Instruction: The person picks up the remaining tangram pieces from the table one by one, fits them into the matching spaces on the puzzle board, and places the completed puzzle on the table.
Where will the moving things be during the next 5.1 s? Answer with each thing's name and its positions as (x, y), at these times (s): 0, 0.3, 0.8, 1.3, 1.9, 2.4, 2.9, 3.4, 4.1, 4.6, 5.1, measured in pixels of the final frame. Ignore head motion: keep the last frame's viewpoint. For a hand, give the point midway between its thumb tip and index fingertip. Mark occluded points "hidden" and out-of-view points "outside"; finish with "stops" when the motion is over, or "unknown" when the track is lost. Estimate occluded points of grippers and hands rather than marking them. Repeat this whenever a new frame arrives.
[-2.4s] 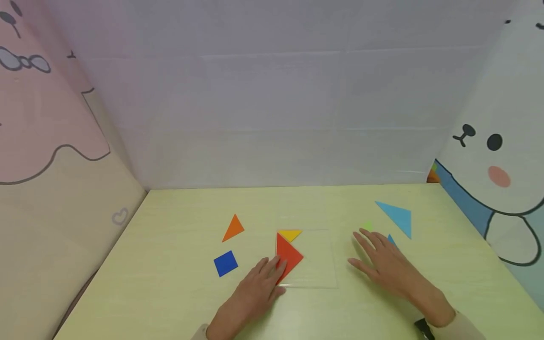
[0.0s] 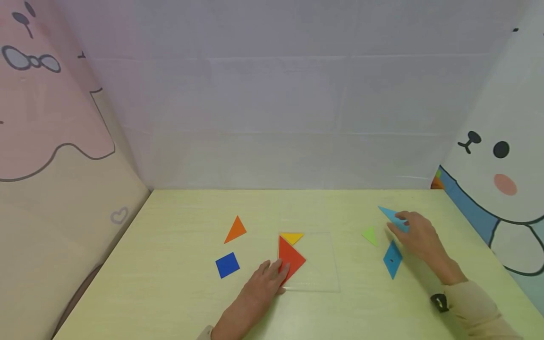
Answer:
large light blue triangle: (400, 221) (400, 221) (400, 221) (403, 221) (403, 222) (404, 222) (402, 222) (401, 221) (388, 220) (379, 225) (368, 230)
right hand: (391, 222) (395, 220) (397, 216) (403, 215) (404, 219) (405, 220) (405, 219) (405, 214) (392, 211) (381, 215) (369, 221)

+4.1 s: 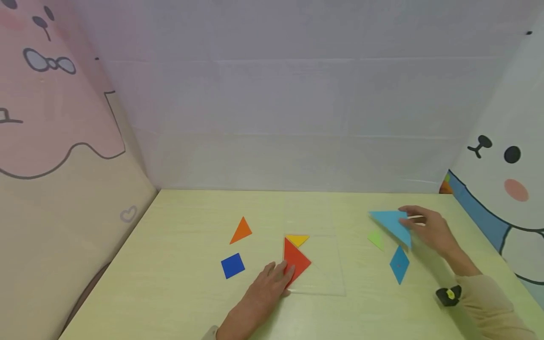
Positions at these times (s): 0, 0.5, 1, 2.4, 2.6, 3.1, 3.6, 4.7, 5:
large light blue triangle: (394, 224) (385, 228) (374, 233) (348, 252) (345, 255) (337, 263) (330, 270) (318, 280) (316, 281)
right hand: (399, 214) (388, 218) (376, 224) (348, 239) (345, 242) (336, 249) (327, 258) (315, 266) (313, 268)

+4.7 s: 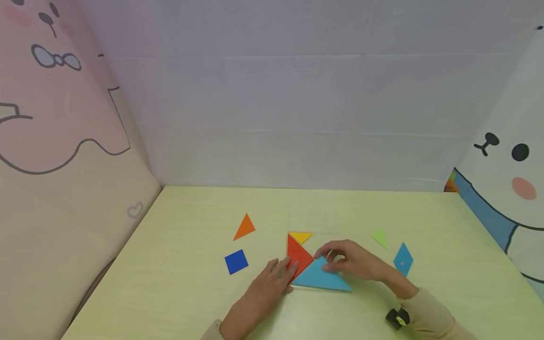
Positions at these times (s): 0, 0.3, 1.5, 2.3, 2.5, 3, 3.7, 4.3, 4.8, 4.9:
right hand: (319, 264) (316, 265) (313, 266) (314, 270) (315, 270) (323, 268) (341, 262) (358, 255) (374, 254) (377, 253)

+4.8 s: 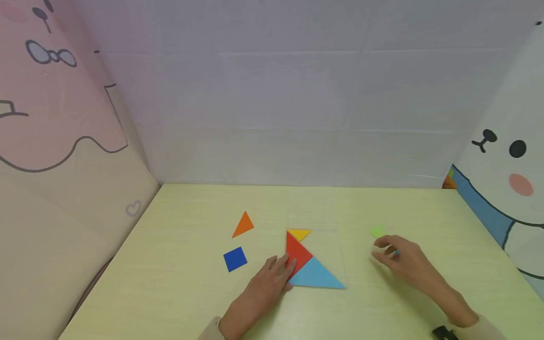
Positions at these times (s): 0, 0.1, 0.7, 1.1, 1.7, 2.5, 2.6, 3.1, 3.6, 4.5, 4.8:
right hand: (373, 251) (376, 250) (389, 250) (397, 249) (400, 252) (401, 253) (401, 253) (400, 254) (400, 252) (396, 245) (389, 245)

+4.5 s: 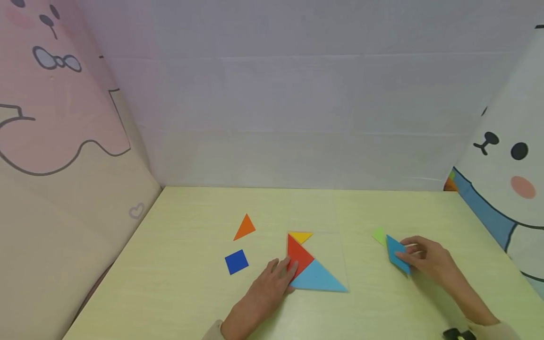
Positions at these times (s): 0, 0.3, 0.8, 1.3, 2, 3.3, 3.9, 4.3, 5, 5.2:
blue parallelogram: (398, 255) (391, 254) (379, 253) (369, 253) (357, 253) (339, 259) (337, 261) stops
right hand: (398, 248) (391, 248) (380, 248) (369, 248) (356, 250) (338, 257) (334, 259) stops

